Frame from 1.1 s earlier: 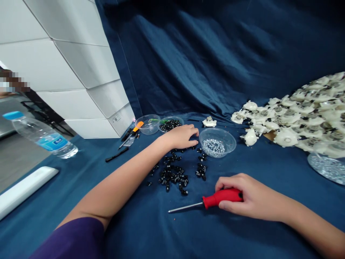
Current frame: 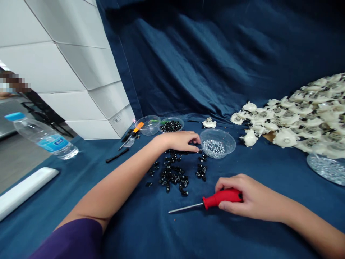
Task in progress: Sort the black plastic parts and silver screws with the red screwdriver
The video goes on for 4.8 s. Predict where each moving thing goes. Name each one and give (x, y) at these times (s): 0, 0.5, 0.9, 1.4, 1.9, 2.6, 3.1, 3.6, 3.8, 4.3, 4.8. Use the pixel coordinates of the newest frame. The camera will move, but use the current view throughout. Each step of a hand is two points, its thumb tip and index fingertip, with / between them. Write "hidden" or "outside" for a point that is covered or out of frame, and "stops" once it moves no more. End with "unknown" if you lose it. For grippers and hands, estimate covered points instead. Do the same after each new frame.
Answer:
red screwdriver: (212, 201) (211, 200) (211, 200) (211, 200) (212, 191) (213, 187) (211, 177) (222, 163) (219, 165) (216, 169) (219, 169)
bunch of black plastic parts: (174, 173) (176, 166) (176, 176) (171, 173) (171, 171) (177, 165) (178, 166) (182, 167) stops
left hand: (198, 151)/(199, 146) (213, 188)/(212, 163) (199, 170)/(195, 169) (167, 192)/(177, 161) (163, 184)/(166, 153) (171, 170)/(173, 147) (177, 190)/(181, 152) (184, 182)/(185, 150) (192, 187)/(192, 152) (190, 174)/(187, 164) (185, 167)/(184, 164)
right hand: (219, 206)/(218, 199) (218, 204)/(218, 198) (219, 204)/(218, 198) (219, 204)/(219, 199) (219, 196)/(219, 192) (220, 193)/(220, 188) (216, 181)/(216, 179) (227, 168)/(231, 169) (223, 168)/(228, 172) (221, 174)/(224, 173) (225, 172)/(228, 173)

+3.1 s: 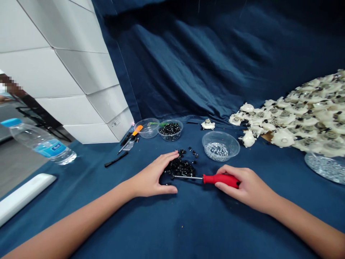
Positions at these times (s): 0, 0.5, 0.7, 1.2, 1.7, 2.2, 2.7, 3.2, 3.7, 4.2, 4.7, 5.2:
red screwdriver: (211, 179) (223, 165) (219, 167) (217, 170) (219, 170) (219, 169) (220, 167) (221, 165) (220, 166) stops
bunch of black plastic parts: (179, 168) (182, 169) (184, 171) (184, 170) (183, 169) (184, 170) (184, 168) (183, 168) (183, 170) (184, 179) (182, 185) (182, 185)
left hand: (178, 193)/(181, 154) (185, 185)/(185, 153) (193, 190)/(192, 154) (191, 176)/(188, 167) (185, 170)/(185, 166) (190, 177)/(184, 166) (190, 172)/(183, 167) (186, 170)/(182, 167) (187, 174)/(184, 170) (195, 191)/(191, 186) (191, 170)/(187, 180) (176, 102)/(177, 109)
right hand: (217, 183)/(217, 181) (228, 169)/(232, 170) (224, 170)/(228, 173) (222, 176)/(224, 175) (226, 174)/(228, 175) (226, 171)/(228, 172) (228, 168)/(228, 171) (229, 166)/(229, 170) (227, 166)/(228, 169) (228, 167)/(228, 170) stops

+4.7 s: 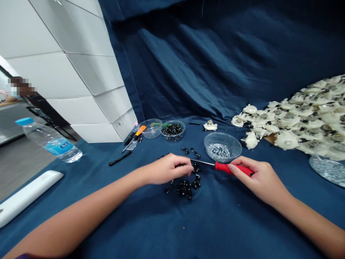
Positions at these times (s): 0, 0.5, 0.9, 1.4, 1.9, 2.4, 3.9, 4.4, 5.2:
bunch of black plastic parts: (183, 186) (183, 186) (183, 186) (183, 186) (183, 186) (184, 181) (191, 184) (194, 184) (189, 184)
left hand: (193, 170)/(189, 179) (178, 103)/(180, 110) (182, 117)/(182, 120) (190, 132)/(191, 129) (179, 157)/(182, 145) (180, 152)/(184, 142) (199, 205)/(207, 174) (200, 200)/(212, 188) (196, 199)/(199, 188)
right hand: (230, 167)/(230, 171) (228, 168)/(229, 173) (227, 168)/(228, 173) (229, 165)/(228, 164) (229, 165)/(229, 162) (223, 176)/(221, 170) stops

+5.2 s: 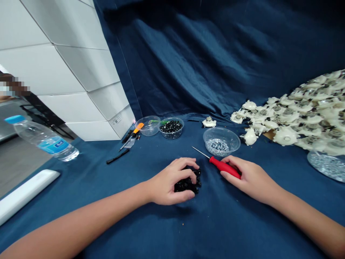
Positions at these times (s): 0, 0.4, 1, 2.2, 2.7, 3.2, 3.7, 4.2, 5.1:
bunch of black plastic parts: (187, 181) (188, 182) (184, 182) (182, 180) (177, 197) (166, 111) hidden hidden hidden
left hand: (194, 197)/(197, 186) (194, 199)/(207, 184) (197, 195)/(194, 187) (189, 184)/(189, 182) (185, 200)/(180, 198) (174, 104)/(171, 114) (182, 116)/(181, 118) (169, 143)/(164, 144) (169, 148)/(171, 147)

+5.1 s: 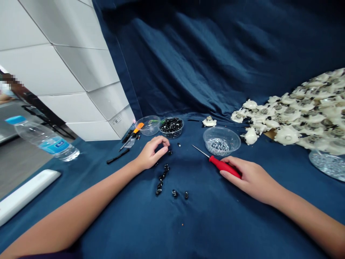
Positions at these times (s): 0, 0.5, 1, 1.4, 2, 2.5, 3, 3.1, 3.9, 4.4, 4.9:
left hand: (169, 147)/(170, 146) (170, 149)/(176, 140) (189, 204)/(205, 167) (188, 187)/(201, 166) (170, 179)/(183, 146) (178, 156)/(184, 143) (191, 174)/(194, 168) (185, 162)/(187, 163) (185, 169)/(177, 170) (181, 165)/(174, 170) (179, 161)/(172, 166)

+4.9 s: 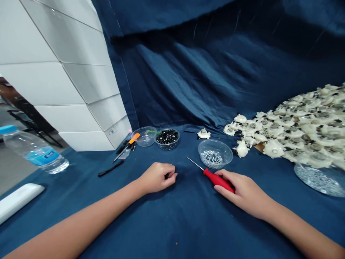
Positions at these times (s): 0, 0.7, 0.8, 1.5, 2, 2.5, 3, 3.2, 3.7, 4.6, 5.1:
red screwdriver: (212, 177) (211, 177) (212, 174) (209, 176) (210, 176) (210, 173) (225, 171) (237, 159) (224, 174) (222, 181) (235, 181)
clear bowl of silver screws: (215, 154) (215, 154) (215, 154) (215, 154) (215, 154) (215, 154) (206, 155) (192, 168) (192, 175) (196, 181) (196, 176)
left hand: (175, 174)/(167, 179) (175, 177)/(169, 182) (174, 176)/(168, 182) (173, 174)/(165, 180) (171, 118)/(164, 125) (179, 128)/(178, 126) (195, 150)/(189, 158) (181, 164)/(172, 178) (175, 176)/(167, 187) (176, 179)/(167, 188) (180, 181)/(176, 178)
right hand: (217, 184)/(214, 179) (216, 185)/(213, 179) (216, 185)/(214, 179) (215, 186)/(212, 179) (213, 184)/(212, 179) (215, 179)/(211, 176) (237, 168)/(234, 158) (253, 160)/(245, 150) (233, 184)/(234, 166) (230, 190)/(229, 172) (244, 188)/(244, 172)

